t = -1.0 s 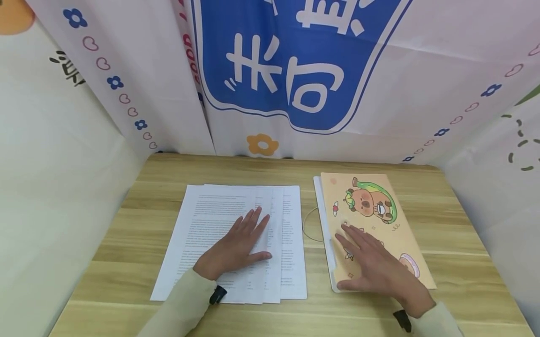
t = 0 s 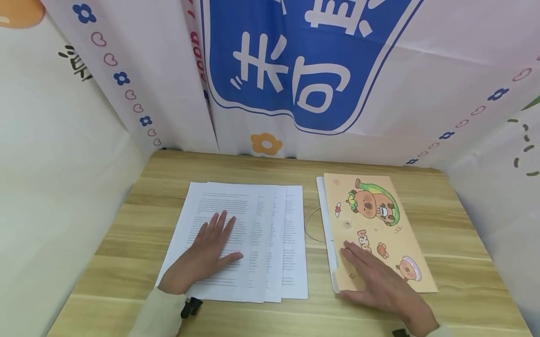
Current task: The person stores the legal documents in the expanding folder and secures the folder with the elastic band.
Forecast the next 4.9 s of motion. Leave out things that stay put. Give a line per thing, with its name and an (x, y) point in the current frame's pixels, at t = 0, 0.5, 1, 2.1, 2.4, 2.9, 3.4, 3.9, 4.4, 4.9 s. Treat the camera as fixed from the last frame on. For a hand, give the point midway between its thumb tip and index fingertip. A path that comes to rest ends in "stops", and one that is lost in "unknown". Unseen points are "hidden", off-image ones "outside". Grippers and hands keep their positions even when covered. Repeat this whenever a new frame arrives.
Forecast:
printed white document sheet: (211, 240) (211, 240) (211, 240) (211, 240) (212, 239) (212, 238) (215, 239) (215, 240) (221, 237) (232, 227)
left hand: (231, 235) (210, 239) (195, 242) (177, 256) (177, 256) (178, 259) (178, 248) (165, 242) (171, 238) (182, 230)
right hand: (333, 271) (333, 274) (335, 276) (348, 271) (349, 271) (350, 270) (357, 266) (366, 270) (373, 263) (381, 262)

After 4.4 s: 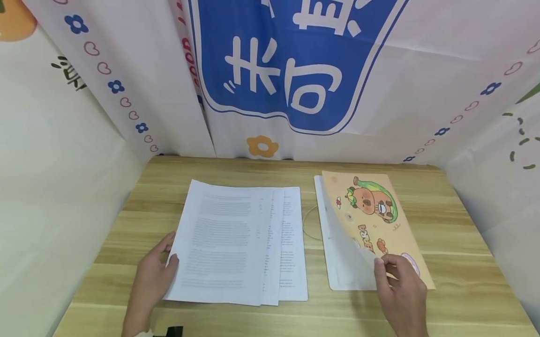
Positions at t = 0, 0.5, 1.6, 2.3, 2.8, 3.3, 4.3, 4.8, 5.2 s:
orange cartoon expanding folder: (371, 228) (374, 227) (376, 224) (379, 225) stops
printed white document sheet: (219, 241) (229, 230) (272, 223) (283, 223) (284, 222) (285, 222) (288, 218) (294, 217) (304, 215)
left hand: (169, 243) (179, 235) (226, 225) (238, 225) (239, 223) (241, 222) (246, 208) (252, 202) (261, 204)
right hand: (371, 262) (379, 261) (392, 261) (409, 260) (419, 258) stops

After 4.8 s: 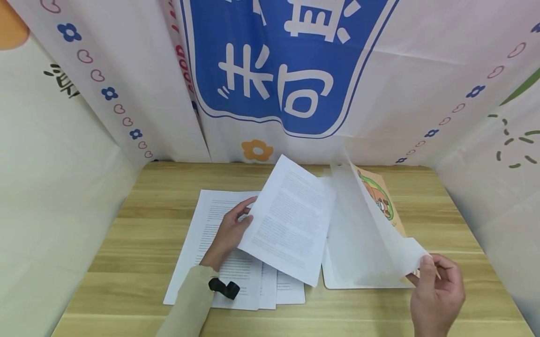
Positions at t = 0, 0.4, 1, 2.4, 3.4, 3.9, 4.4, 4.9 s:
printed white document sheet: (289, 220) (300, 217) (314, 221) (336, 226) (352, 227) (357, 227) stops
left hand: (248, 206) (256, 207) (269, 219) (296, 227) (317, 232) (321, 234) stops

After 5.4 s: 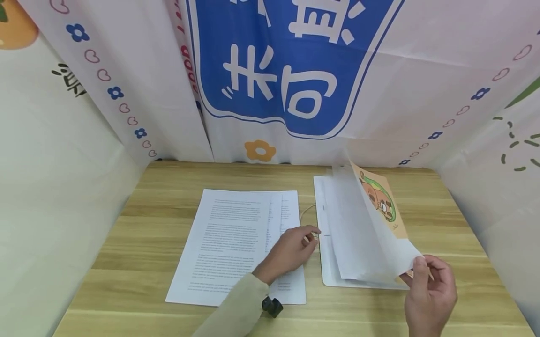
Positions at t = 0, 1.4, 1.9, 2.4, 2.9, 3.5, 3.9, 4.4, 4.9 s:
left hand: (311, 237) (201, 248) (195, 251) (196, 251) (195, 252) (197, 254) (194, 249) (180, 240) (183, 239)

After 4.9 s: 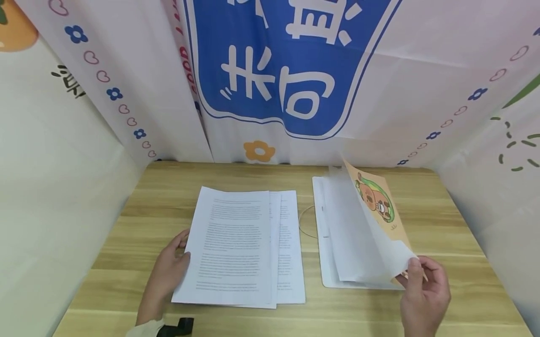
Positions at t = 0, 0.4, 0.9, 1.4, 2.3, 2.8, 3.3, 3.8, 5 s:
printed white document sheet: (227, 246) (230, 240) (242, 234) (263, 232) (286, 232) (292, 224) (303, 219) (313, 222) (325, 225)
left hand: (182, 239) (182, 236) (195, 230) (220, 224) (246, 214) (252, 206) (261, 202) (270, 206) (284, 212)

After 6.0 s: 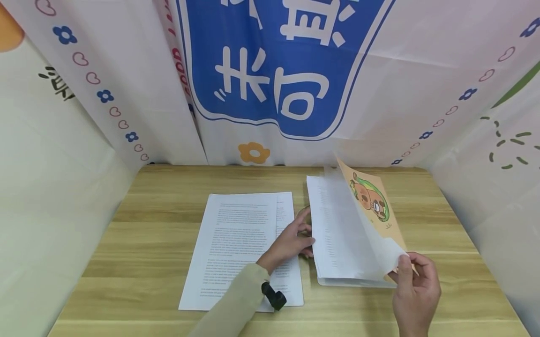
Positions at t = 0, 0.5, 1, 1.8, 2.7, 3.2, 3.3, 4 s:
printed white document sheet: (343, 227) (351, 227) (355, 227) stops
left hand: (306, 223) (314, 225) (319, 225) (320, 225) (269, 223) (223, 224) (218, 229) (207, 246)

